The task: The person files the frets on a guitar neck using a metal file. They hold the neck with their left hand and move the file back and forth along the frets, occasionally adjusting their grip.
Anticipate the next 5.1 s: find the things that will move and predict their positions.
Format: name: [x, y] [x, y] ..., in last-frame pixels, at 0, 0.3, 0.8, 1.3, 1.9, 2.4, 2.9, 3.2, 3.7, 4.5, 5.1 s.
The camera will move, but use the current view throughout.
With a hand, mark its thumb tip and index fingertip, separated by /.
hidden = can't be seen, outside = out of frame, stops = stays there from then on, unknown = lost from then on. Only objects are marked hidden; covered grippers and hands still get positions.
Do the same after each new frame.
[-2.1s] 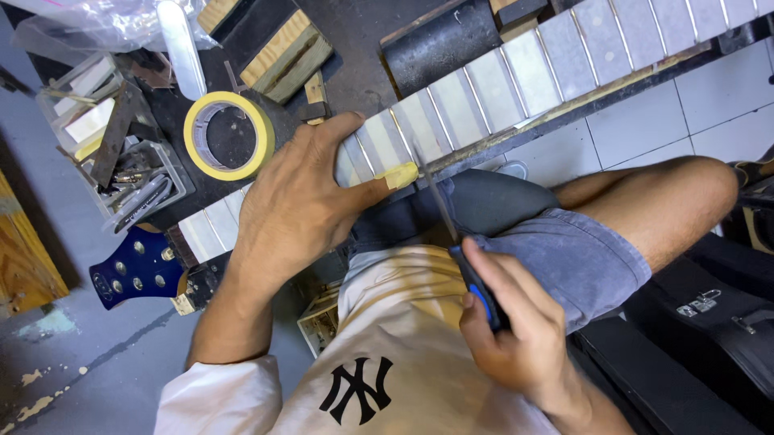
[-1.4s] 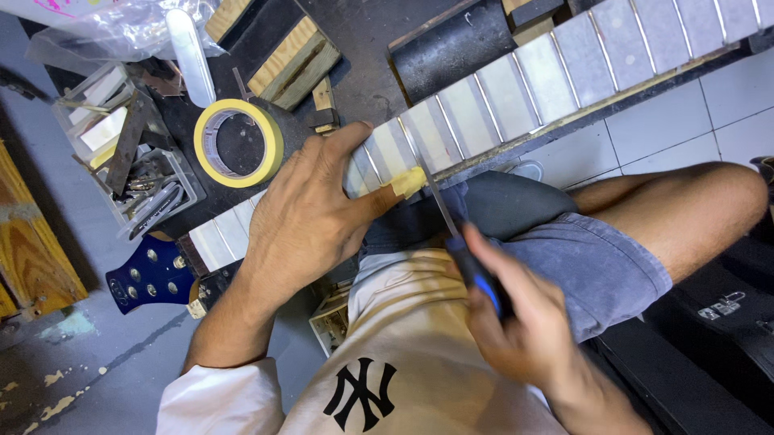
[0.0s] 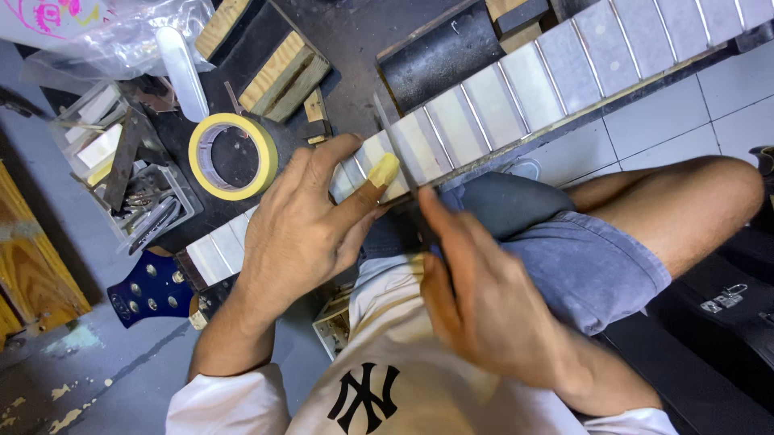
metal file with black and blue handle: [416, 196] [458, 270] [454, 263] [497, 205] [442, 257] [435, 227] [413, 184] [445, 251] [579, 186] [451, 230] [423, 204]
left hand: [378, 194]/[374, 179] [362, 200]/[383, 197] [368, 205]/[376, 197] [390, 205]/[385, 140] [376, 212]/[373, 206] [374, 206]/[377, 195] [378, 208]/[377, 181] [373, 200]/[371, 185] [378, 210]/[361, 141] [374, 205]/[368, 208] [379, 204]/[358, 210]
right hand: [438, 261]/[432, 192] [483, 323]/[478, 266] [481, 318]/[471, 262] [523, 270]/[527, 204] [465, 314]/[460, 268] [438, 304]/[432, 237] [427, 283]/[421, 212] [455, 327]/[447, 261] [548, 274]/[593, 213] [489, 292]/[483, 239] [455, 282]/[445, 225]

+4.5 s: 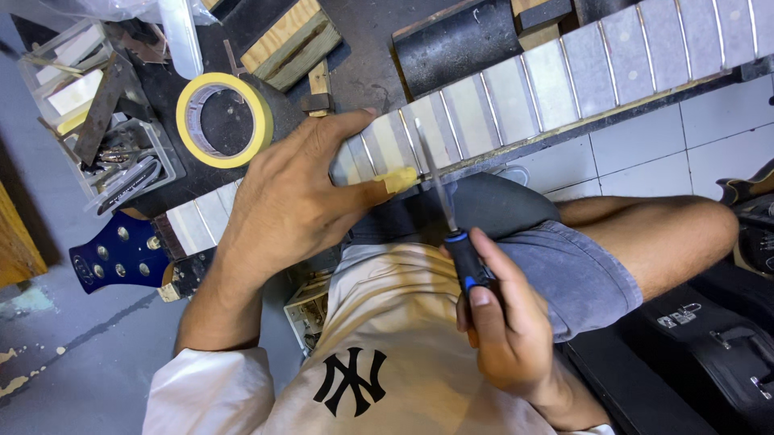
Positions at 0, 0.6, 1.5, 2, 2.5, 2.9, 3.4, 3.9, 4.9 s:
metal file with black and blue handle: [451, 222] [429, 192] [435, 158] [511, 221] [488, 215] [480, 229] [477, 211] [489, 227] [494, 222]
left hand: [378, 189]/[372, 190] [383, 188]/[361, 192] [386, 186]/[368, 173] [387, 192]/[391, 103] [400, 180]/[407, 160] [394, 166]/[437, 164] [387, 173]/[435, 161] [392, 167]/[413, 158] [397, 166]/[415, 150]
right hand: [483, 288]/[482, 235] [453, 275]/[450, 215] [455, 243]/[451, 176] [521, 290]/[539, 231] [496, 291]/[515, 230] [496, 293]/[504, 249] [495, 275]/[499, 231] [505, 288]/[502, 243] [519, 281]/[510, 229]

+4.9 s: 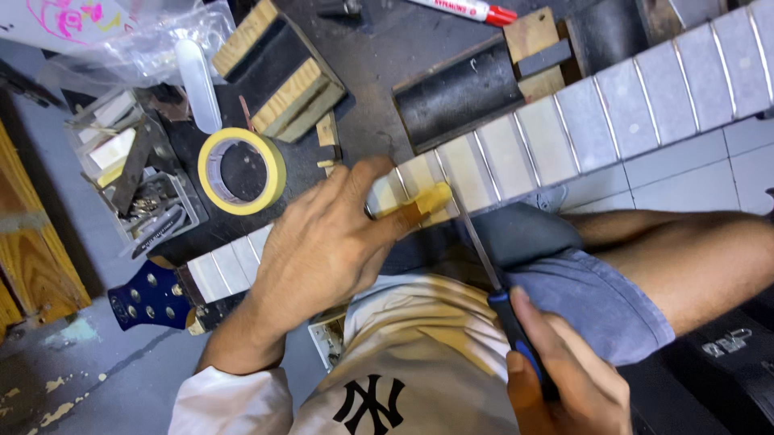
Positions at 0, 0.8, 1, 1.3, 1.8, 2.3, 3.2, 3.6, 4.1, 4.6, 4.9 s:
metal file with black and blue handle: [493, 280] [465, 206] [498, 288] [457, 212] [466, 224] [478, 260] [465, 234] [488, 292] [476, 247] [467, 222] [472, 241]
left hand: [396, 223]/[414, 207] [393, 229]/[416, 212] [388, 225]/[419, 213] [388, 231]/[421, 218] [399, 230]/[419, 224] [385, 228]/[427, 221] [382, 224]/[431, 216] [377, 219]/[438, 216] [387, 229]/[415, 200] [388, 224]/[418, 192] [393, 216]/[414, 197]
right hand: [519, 344]/[509, 288] [491, 286]/[487, 215] [517, 351]/[515, 294] [475, 289]/[477, 219] [485, 301]/[491, 236] [498, 327]/[509, 275] [486, 302]/[485, 247] [507, 350]/[510, 305] [489, 317]/[493, 259] [483, 298]/[483, 232] [493, 313]/[491, 251]

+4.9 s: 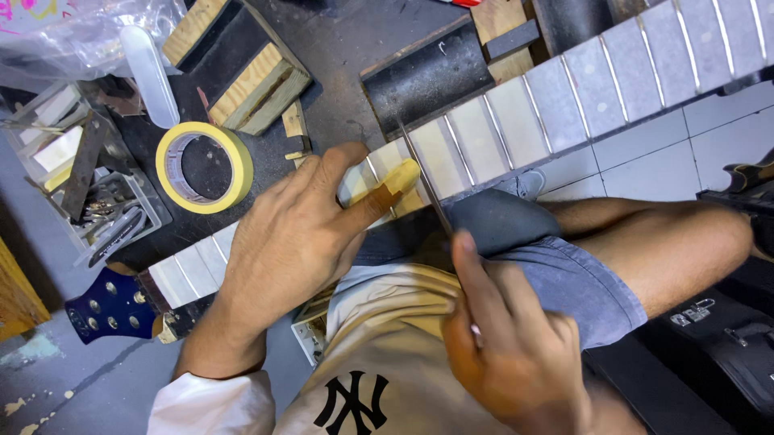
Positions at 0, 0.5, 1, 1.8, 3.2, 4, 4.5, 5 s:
metal file with black and blue handle: [447, 230] [466, 267] [463, 249] [469, 218] [453, 245] [455, 255] [439, 214] [435, 207]
left hand: [366, 209]/[386, 187] [369, 214]/[398, 200] [371, 222]/[399, 210] [377, 223]/[399, 214] [374, 220]/[405, 208] [378, 217]/[405, 213] [381, 216]/[406, 202] [381, 219]/[394, 204]
right hand: [472, 300]/[466, 239] [490, 319]/[489, 262] [492, 309]/[492, 251] [486, 291]/[494, 224] [475, 310]/[481, 255] [476, 313]/[478, 263] [461, 286]/[457, 237] [454, 278]/[446, 218]

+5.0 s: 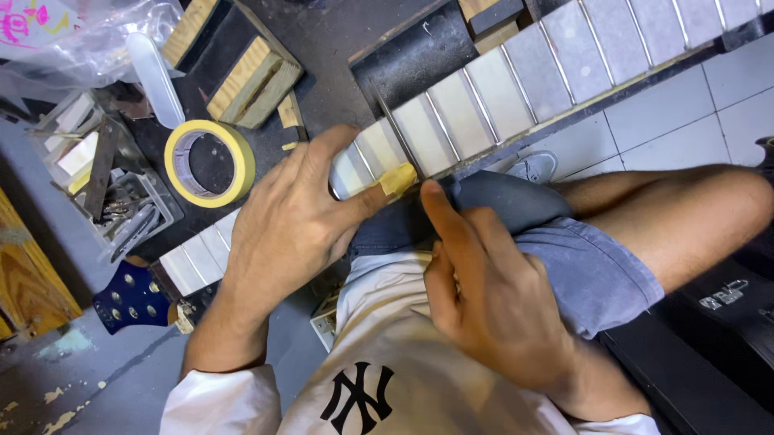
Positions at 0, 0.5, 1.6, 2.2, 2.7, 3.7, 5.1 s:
metal file with black and blue handle: [422, 181] [426, 180] [422, 188] [447, 233] [449, 243] [430, 205] [445, 238]
right hand: [445, 252]/[433, 191] [440, 247]/[439, 176] [453, 264]/[444, 208] [462, 299]/[458, 240] [465, 304]/[461, 252] [448, 286]/[440, 218] [469, 309]/[453, 254]

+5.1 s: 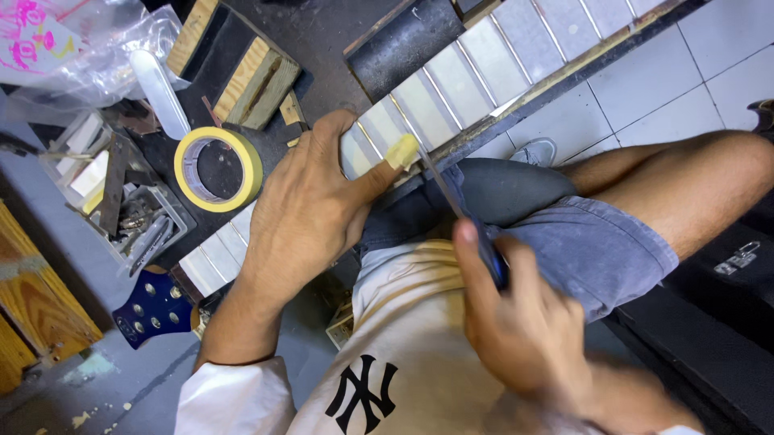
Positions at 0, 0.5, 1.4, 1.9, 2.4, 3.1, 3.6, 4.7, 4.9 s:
metal file with black and blue handle: [455, 208] [438, 187] [459, 209] [454, 203] [448, 184] [465, 208] [431, 163] [461, 204] [428, 147]
left hand: [367, 182]/[393, 151] [369, 172]/[387, 148] [372, 175]/[391, 154] [378, 173]/[396, 157] [373, 172]/[397, 148] [369, 172]/[398, 158] [376, 170]/[396, 155] stops
right hand: [485, 276]/[464, 221] [466, 252]/[451, 202] [478, 266]/[460, 223] [481, 260]/[459, 220] [475, 251]/[472, 197] [491, 265]/[489, 213] [461, 226]/[461, 168] [483, 258]/[479, 236] [455, 226]/[447, 159]

